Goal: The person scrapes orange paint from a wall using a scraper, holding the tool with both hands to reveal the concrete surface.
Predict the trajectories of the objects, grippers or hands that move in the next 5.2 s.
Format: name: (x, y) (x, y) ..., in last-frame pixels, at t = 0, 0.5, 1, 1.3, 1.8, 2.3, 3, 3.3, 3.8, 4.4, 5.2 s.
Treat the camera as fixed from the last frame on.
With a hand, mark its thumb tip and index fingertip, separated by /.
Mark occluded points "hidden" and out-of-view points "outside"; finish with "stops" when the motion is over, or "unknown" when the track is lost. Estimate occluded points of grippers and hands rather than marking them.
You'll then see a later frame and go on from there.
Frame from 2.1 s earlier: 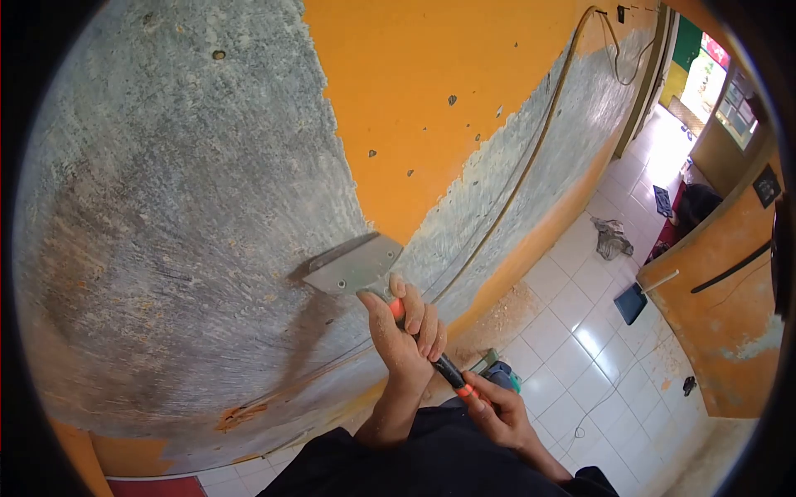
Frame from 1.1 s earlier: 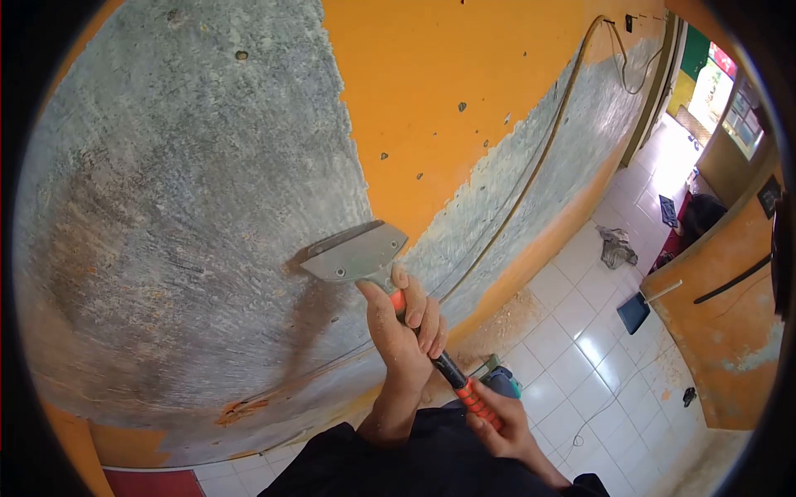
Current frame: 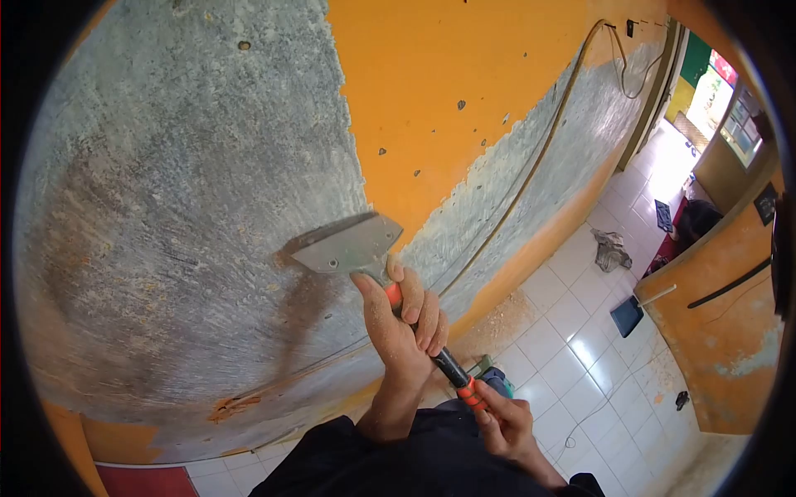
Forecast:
metal paint scraper with black and orange handle: (393, 294) (395, 294) (395, 289) (395, 288) (395, 279) (391, 273) (389, 274) (391, 268) (390, 249) (395, 241) (392, 197)
left hand: (348, 283)/(399, 274) (350, 278)/(401, 274) (347, 273)/(400, 269) (342, 273)/(400, 273) (338, 265)/(399, 263) (345, 258)/(390, 262) (340, 245)/(390, 256) (338, 240)/(391, 248) (332, 222)/(389, 233) (333, 212)/(392, 219) (325, 174)/(396, 176)
right hand: (480, 414)/(480, 382) (483, 409)/(481, 376) (483, 412)/(482, 380) (481, 412)/(481, 380) (481, 411)/(481, 379) (481, 408)/(481, 373) (490, 415)/(487, 379) (496, 414)/(495, 373) (502, 414)/(502, 370) (505, 410)/(511, 364) (535, 388)/(533, 339)

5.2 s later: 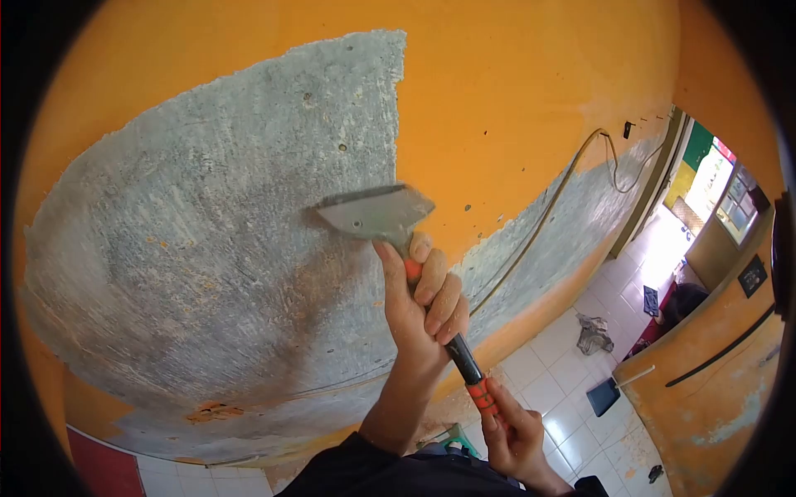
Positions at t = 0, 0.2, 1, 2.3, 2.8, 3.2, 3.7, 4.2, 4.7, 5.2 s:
metal paint scraper with black and orange handle: (413, 270) (411, 264) (418, 263) (419, 223) (422, 189) (423, 196) (420, 161) (426, 129) (431, 113) (430, 111)
left hand: (376, 247)/(421, 260) (373, 243)/(418, 252) (382, 241)/(430, 250) (378, 194)/(431, 205) (376, 170)/(433, 184) (375, 160)/(436, 172) (371, 136)/(432, 143) (378, 109)/(441, 119) (385, 101)/(444, 109) (384, 84)/(441, 102)
right hand: (492, 417)/(493, 379) (491, 413)/(495, 374) (501, 412)/(503, 371) (511, 415)/(518, 359) (520, 401)/(527, 343) (525, 410)/(532, 347) (537, 409)/(541, 335) (546, 393)/(550, 318) (554, 379)/(558, 300) (563, 394)/(559, 306)

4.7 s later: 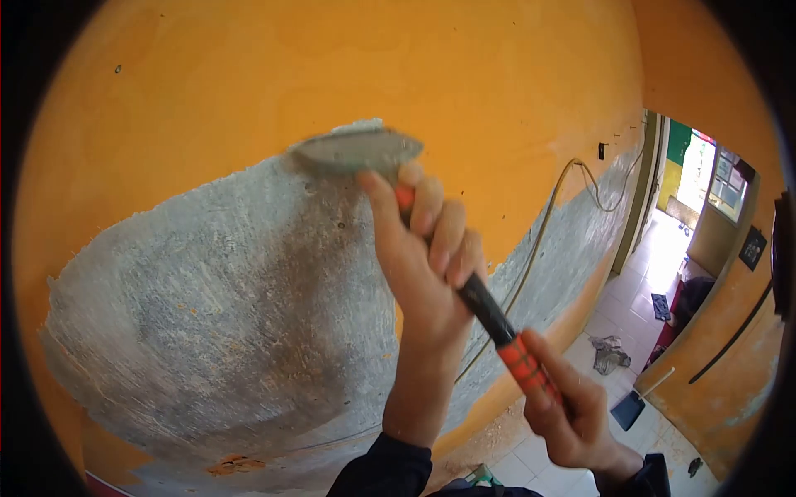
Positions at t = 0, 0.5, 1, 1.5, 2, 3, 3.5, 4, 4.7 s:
metal paint scraper with black and orange handle: (404, 198) (402, 199) (396, 210) (390, 216) (384, 217) (333, 206) (341, 197) (317, 242) (287, 255)
left hand: (368, 192)/(413, 195) (366, 180)/(409, 191) (347, 181)/(402, 188) (339, 187)/(387, 199) (331, 193)/(380, 191) (286, 195)/(331, 196) (296, 182)/(344, 178) (270, 216)/(314, 224) (253, 225)/(289, 234)
right hand: (538, 395)/(534, 329) (544, 405)/(534, 334) (534, 417)/(522, 347) (537, 429)/(529, 352) (547, 421)/(539, 347) (518, 431)/(504, 353) (522, 415)/(507, 341) (504, 451)/(490, 369) (495, 480)/(477, 395)

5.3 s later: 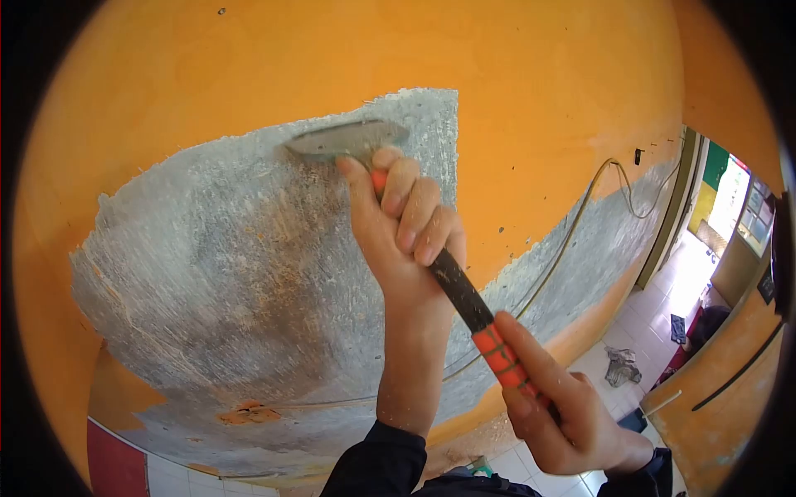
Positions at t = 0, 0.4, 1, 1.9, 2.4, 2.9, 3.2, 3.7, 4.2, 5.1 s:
metal paint scraper with black and orange handle: (379, 181) (365, 165) (356, 178) (328, 192) (380, 192) (390, 171) (395, 180) (432, 158) (432, 141) (433, 370)
left hand: (338, 159)/(377, 165) (327, 154)/(361, 153) (317, 165)/(353, 163) (295, 169)/(322, 172) (341, 165)/(375, 165) (349, 156)/(388, 151) (358, 161)/(395, 163) (394, 143)/(441, 141) (387, 132)/(429, 129) (420, 350)/(439, 355)
right hand: (523, 390)/(510, 307) (516, 398)/(503, 309) (502, 409)/(492, 321) (470, 422)/(460, 333) (508, 409)/(505, 324) (518, 392)/(515, 317) (495, 400)/(504, 327) (539, 368)/(542, 297) (546, 346)/(542, 267) (467, 433)/(463, 427)

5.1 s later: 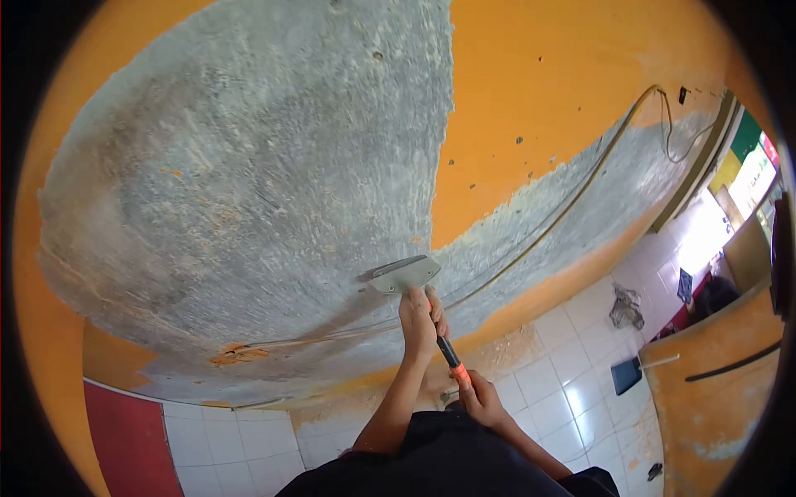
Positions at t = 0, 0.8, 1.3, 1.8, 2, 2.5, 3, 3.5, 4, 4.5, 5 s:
metal paint scraper with black and orange handle: (427, 307) (426, 305) (431, 306) (433, 304) (432, 299) (435, 293) (436, 294) (436, 291) (434, 285) (432, 268) (433, 271)
left hand: (410, 286)/(433, 292) (424, 271)/(430, 301) (432, 274)/(432, 292) (434, 269)/(434, 292) (433, 260)/(436, 290) (434, 250)/(437, 289) (433, 249)/(438, 285) (432, 248)/(439, 286) (434, 240)/(437, 280) (435, 220)/(439, 268) (436, 225)/(439, 271)
right hand: (461, 383)/(458, 373) (455, 380)/(452, 396) (452, 388)/(448, 405) (460, 383)/(456, 402) (465, 385)/(463, 403) stops

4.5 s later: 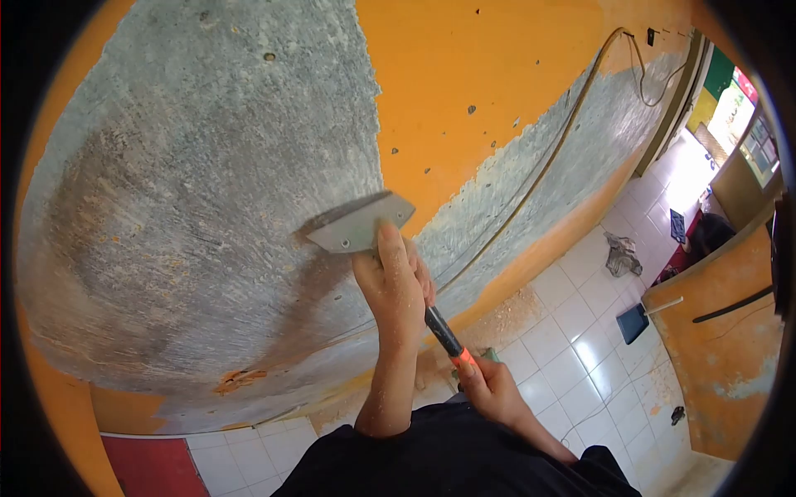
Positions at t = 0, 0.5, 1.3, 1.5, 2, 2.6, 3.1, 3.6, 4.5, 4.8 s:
metal paint scraper with black and orange handle: (399, 268) (400, 272) (404, 276) (403, 276) (402, 278) (403, 286) (402, 283) (399, 276) (397, 267) (396, 267)
left hand: (386, 221)/(401, 272) (388, 225)/(403, 275) (392, 233)/(407, 276) (393, 234)/(406, 277) (370, 271)/(421, 281) (365, 270)/(412, 277) (367, 266)/(413, 272) (365, 259)/(411, 267) (354, 244)/(396, 248) (357, 244)/(397, 249)
right hand: (462, 370)/(462, 385) (463, 373)/(462, 391) (468, 378)/(464, 396) (466, 375)/(463, 394) (469, 376)/(462, 397) (460, 398)/(465, 363) (466, 398)/(468, 364) (475, 398)/(470, 366) stops

